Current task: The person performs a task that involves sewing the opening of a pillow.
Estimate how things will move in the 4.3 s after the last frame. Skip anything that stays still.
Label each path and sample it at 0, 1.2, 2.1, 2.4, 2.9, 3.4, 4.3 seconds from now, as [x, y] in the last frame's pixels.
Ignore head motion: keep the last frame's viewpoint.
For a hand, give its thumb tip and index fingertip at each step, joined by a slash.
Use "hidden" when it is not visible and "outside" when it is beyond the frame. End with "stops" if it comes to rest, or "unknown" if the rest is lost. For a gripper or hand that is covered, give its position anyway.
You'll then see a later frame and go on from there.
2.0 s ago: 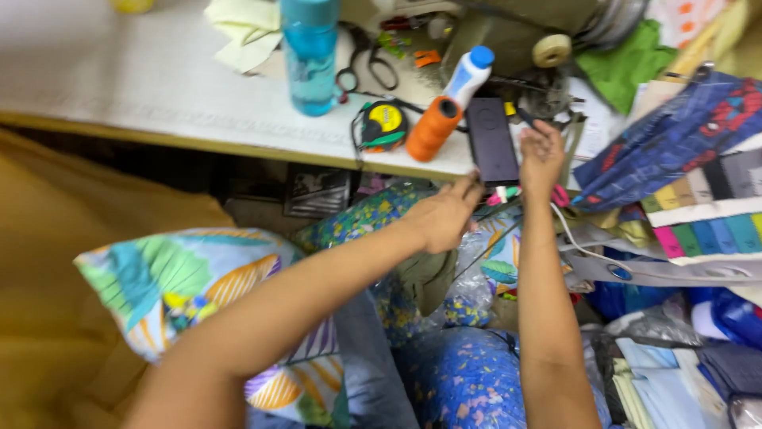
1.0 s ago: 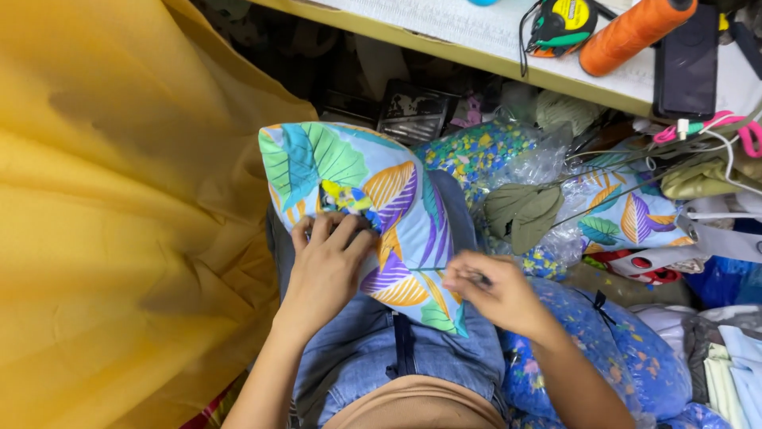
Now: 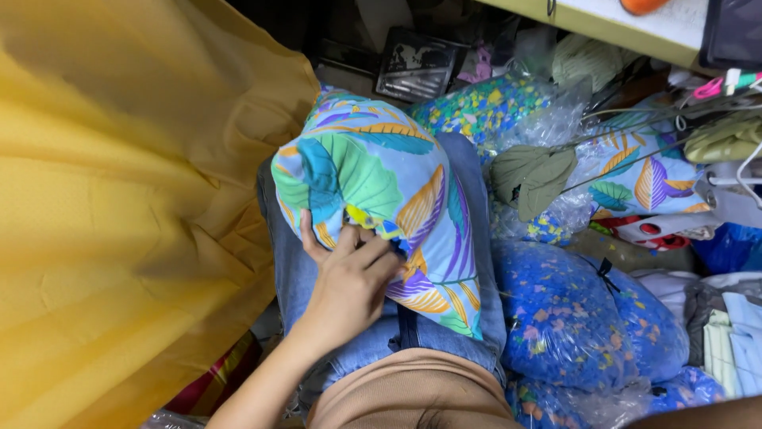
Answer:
leaf-print stuffed pillow: [381, 200] [367, 192] [366, 190] [364, 191] [360, 190] [360, 190] [363, 182]
sewing needle with thread: hidden [409, 261] [407, 258] [405, 258] [400, 255] [390, 248] [371, 237]
left hand: [406, 263]/[396, 274] [393, 246]/[385, 254] [393, 243]/[383, 252] [393, 240]/[383, 249] [388, 238]/[378, 251] [385, 234]/[376, 253] [385, 264]/[378, 251]
right hand: [665, 306]/[651, 298] [417, 270]/[412, 266] [413, 263]/[407, 263] [410, 262]/[406, 262] [405, 261]/[399, 262] [396, 244]/[393, 245] [376, 235]/[379, 234]

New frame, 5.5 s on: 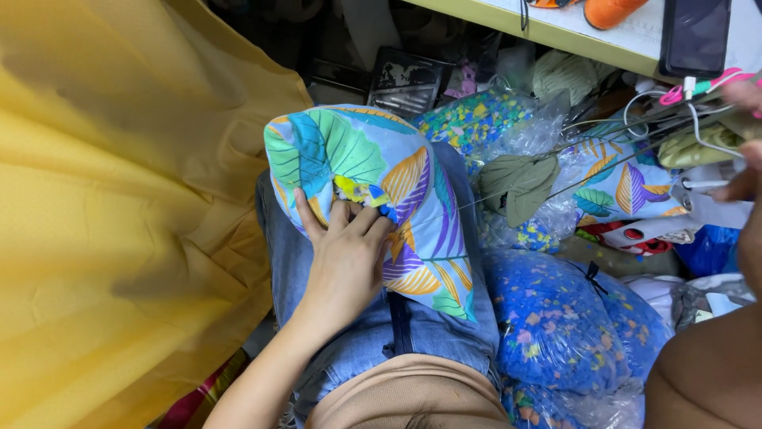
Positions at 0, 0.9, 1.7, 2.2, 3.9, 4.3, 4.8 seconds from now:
leaf-print stuffed pillow: [379, 200] [400, 185] [433, 187] [413, 198] [406, 198] [404, 192] [416, 195]
sewing needle with thread: hidden hidden hidden [471, 184] hidden [468, 260] [418, 235]
left hand: [381, 240]/[386, 234] [345, 166]/[353, 129] [389, 269]/[400, 236] [393, 280]/[386, 259] [392, 272]/[396, 278] [392, 280]/[400, 271] [400, 244]/[380, 208]
right hand: [718, 184]/[730, 107] [486, 278]/[479, 279] [550, 104]/[551, 127] [477, 187]/[474, 183] unknown

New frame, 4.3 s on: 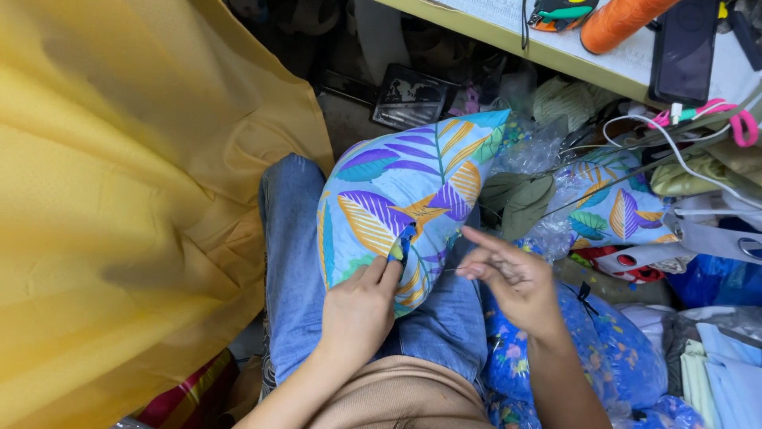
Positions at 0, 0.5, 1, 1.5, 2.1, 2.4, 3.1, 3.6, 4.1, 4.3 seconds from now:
sewing needle with thread: [455, 271] [409, 244] [420, 255] [406, 256] [417, 251] [422, 250] [430, 222] [426, 263] [424, 275] [406, 292]
left hand: [382, 286]/[390, 278] [391, 251]/[374, 215] [391, 242]/[387, 204] [399, 249]/[389, 221] [398, 255]/[405, 228] [398, 253]/[390, 238] [412, 250]/[419, 246] [413, 243]/[416, 248] [401, 244]/[411, 253] [415, 250]/[414, 251]
right hand: [474, 263]/[467, 231] [410, 252]/[434, 247] [423, 261]/[427, 267] [408, 257]/[419, 265] [430, 229]/[432, 239] [424, 250]/[434, 252] [434, 221]/[432, 210] [435, 260]/[431, 262] [429, 269]/[431, 273] [409, 298]/[410, 300]

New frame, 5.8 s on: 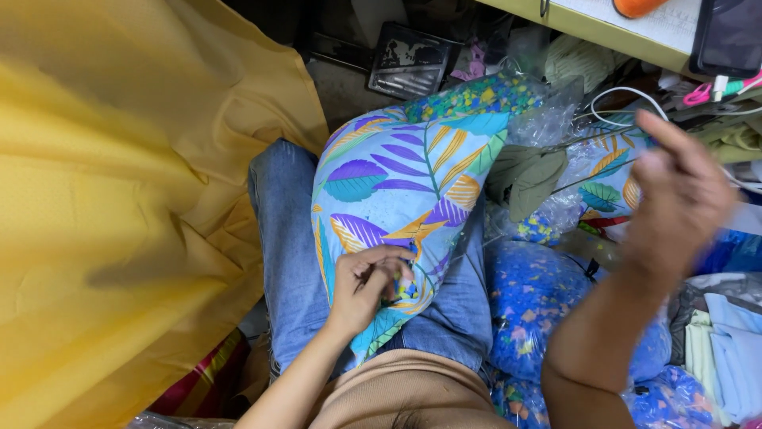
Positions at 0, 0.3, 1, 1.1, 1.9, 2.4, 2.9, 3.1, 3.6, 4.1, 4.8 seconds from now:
leaf-print stuffed pillow: [395, 209] [399, 210] [391, 198] [382, 192] [368, 175] [368, 175] [365, 175] [365, 176] [368, 176] stops
sewing needle with thread: hidden hidden hidden hidden [403, 201] [392, 198] [381, 202] [384, 203] [386, 202] [389, 204] [386, 221]
left hand: [390, 267]/[412, 260] [399, 267]/[416, 250] [430, 255]/[408, 238] [420, 246]/[405, 237] [396, 220]/[394, 225] [397, 222]/[393, 224] [383, 228]/[384, 228] [383, 228]/[386, 224] [385, 227]/[389, 224] [389, 230]/[392, 226] [388, 237]/[396, 225]

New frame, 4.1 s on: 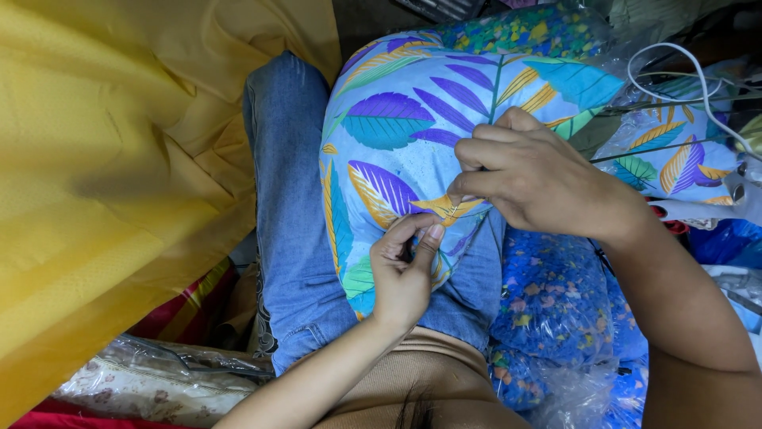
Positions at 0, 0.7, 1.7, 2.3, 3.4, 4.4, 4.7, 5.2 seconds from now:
leaf-print stuffed pillow: [426, 157] [427, 162] [424, 165] [419, 168] [430, 165] [419, 171] [418, 172] [436, 132]
sewing needle with thread: [452, 204] [447, 226] [434, 240] [427, 253] hidden [432, 234] hidden hidden
left hand: [439, 226]/[443, 222] [438, 237]/[449, 223] [437, 250]/[443, 229] [429, 247]/[439, 235] [441, 244]/[452, 221] [426, 265]/[424, 261] [423, 259]/[423, 257] [450, 214]/[447, 218]
right hand: [463, 179]/[458, 194] [468, 227]/[453, 222] [442, 222]/[448, 239] [434, 255]/[434, 267] [691, 343]/[707, 313] [444, 235]/[436, 235] [416, 226]/[433, 209] [479, 153]/[502, 106]

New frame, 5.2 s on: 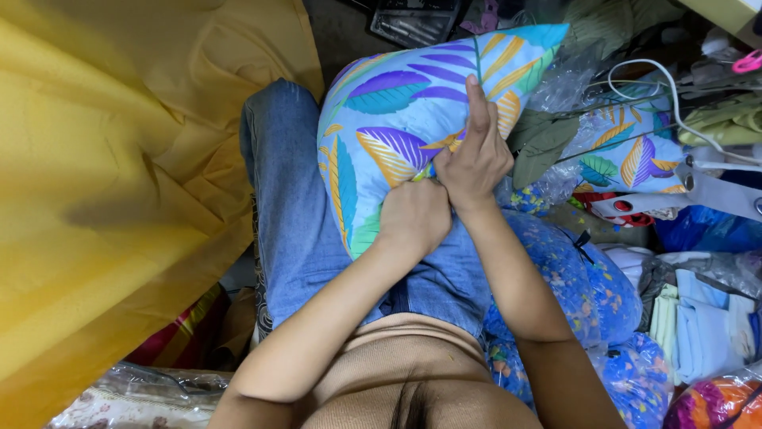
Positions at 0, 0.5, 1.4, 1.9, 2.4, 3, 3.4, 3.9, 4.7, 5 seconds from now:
leaf-print stuffed pillow: [417, 125] [413, 139] [405, 114] [399, 133] [400, 132] [406, 129] [407, 133] [409, 135] [412, 135] [417, 136]
sewing needle with thread: hidden hidden hidden hidden [434, 180] [434, 186] hidden hidden [444, 260] [478, 289]
left hand: [435, 201]/[433, 207] [427, 218]/[422, 209] [429, 224]/[405, 215] [429, 258]/[418, 222] [418, 241]/[422, 227] [407, 230]/[417, 219] [422, 239]/[426, 230] [459, 273]/[456, 282] [426, 225]/[434, 222] [479, 296]/[465, 300]
right hand: [456, 134]/[472, 88] [484, 134]/[551, 77] [550, 62]/[550, 76] [482, 54]/[492, 67] [440, 180]/[436, 171] [440, 185]/[439, 182] [461, 211]/[465, 195] [451, 197]/[454, 179] [447, 295]/[449, 299] [544, 357]/[543, 368]

